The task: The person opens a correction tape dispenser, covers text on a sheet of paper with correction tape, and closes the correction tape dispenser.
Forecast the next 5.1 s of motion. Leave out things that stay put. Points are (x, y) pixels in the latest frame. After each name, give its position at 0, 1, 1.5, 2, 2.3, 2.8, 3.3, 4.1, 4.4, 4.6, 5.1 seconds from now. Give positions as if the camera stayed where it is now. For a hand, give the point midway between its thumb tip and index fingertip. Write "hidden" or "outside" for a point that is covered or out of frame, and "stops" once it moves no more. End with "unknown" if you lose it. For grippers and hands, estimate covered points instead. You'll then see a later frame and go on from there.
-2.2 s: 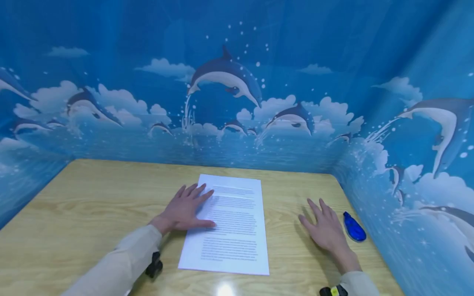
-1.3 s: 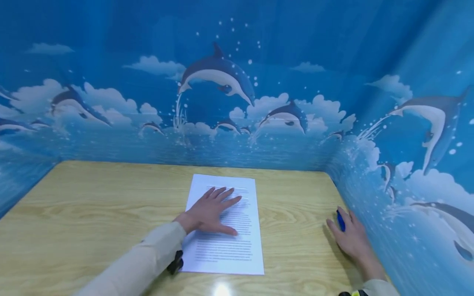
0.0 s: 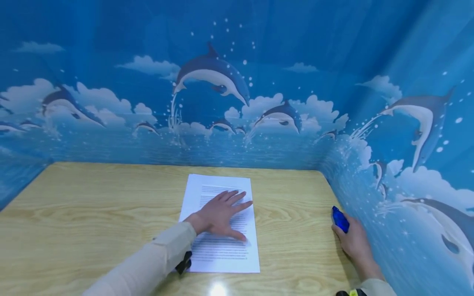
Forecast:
blue correction tape dispenser: (341, 220) (327, 207) (305, 203) (279, 203) (268, 204) (263, 204) (262, 202) (256, 207) (255, 203) (252, 205) (250, 205)
right hand: (340, 219) (323, 207) (303, 203) (276, 203) (266, 205) (260, 206) (259, 202) (257, 201) (257, 200) (255, 203) (252, 202)

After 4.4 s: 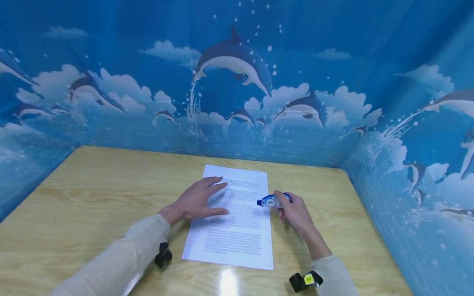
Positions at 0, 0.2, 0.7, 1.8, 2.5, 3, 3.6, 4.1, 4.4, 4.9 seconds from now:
blue correction tape dispenser: (273, 201) (269, 202) (267, 202) (267, 205) (270, 205) (265, 206) (243, 197) (231, 195) stops
left hand: (227, 197) (235, 198) (255, 205) (258, 215) (219, 199) (208, 205) stops
right hand: (275, 197) (272, 199) (269, 199) (269, 201) (271, 201) (266, 201) (244, 191) (226, 190) stops

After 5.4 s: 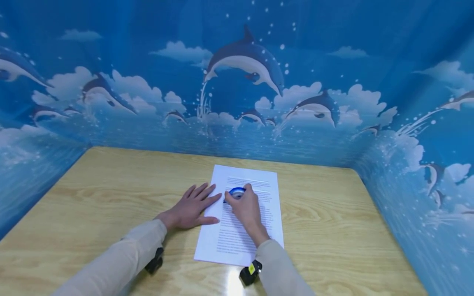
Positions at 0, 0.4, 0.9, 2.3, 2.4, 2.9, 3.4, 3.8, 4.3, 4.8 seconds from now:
blue correction tape dispenser: (237, 194) (238, 194) (242, 195) (254, 196) (255, 196) (259, 198) (263, 198) (268, 198) (272, 199) (277, 200)
right hand: (232, 191) (232, 191) (236, 192) (247, 195) (248, 195) (253, 196) (256, 197) (260, 197) (265, 197) (270, 198)

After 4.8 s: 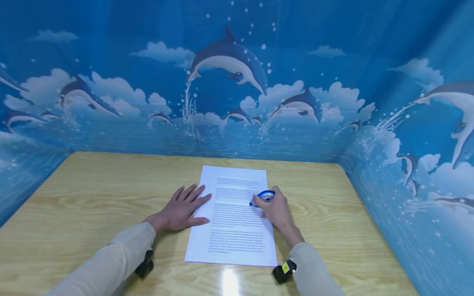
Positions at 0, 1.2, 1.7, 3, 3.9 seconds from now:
blue correction tape dispenser: (265, 197) (272, 197) (273, 198) (273, 198) (274, 192)
right hand: (259, 196) (266, 197) (266, 197) (267, 197) (277, 187)

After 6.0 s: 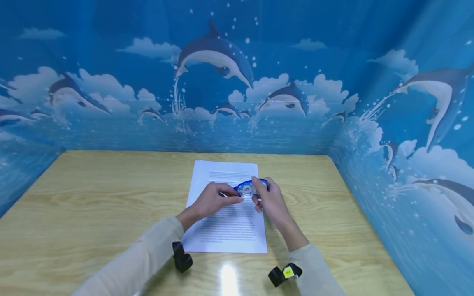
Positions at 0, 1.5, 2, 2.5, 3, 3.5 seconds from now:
blue correction tape dispenser: (250, 188) (248, 196) (247, 196) (252, 192) (287, 186) (330, 192)
left hand: (241, 198) (232, 196) (233, 190) (230, 184) (241, 187) unknown
right hand: (253, 182) (250, 187) (250, 192) (252, 194) (285, 187) (327, 193)

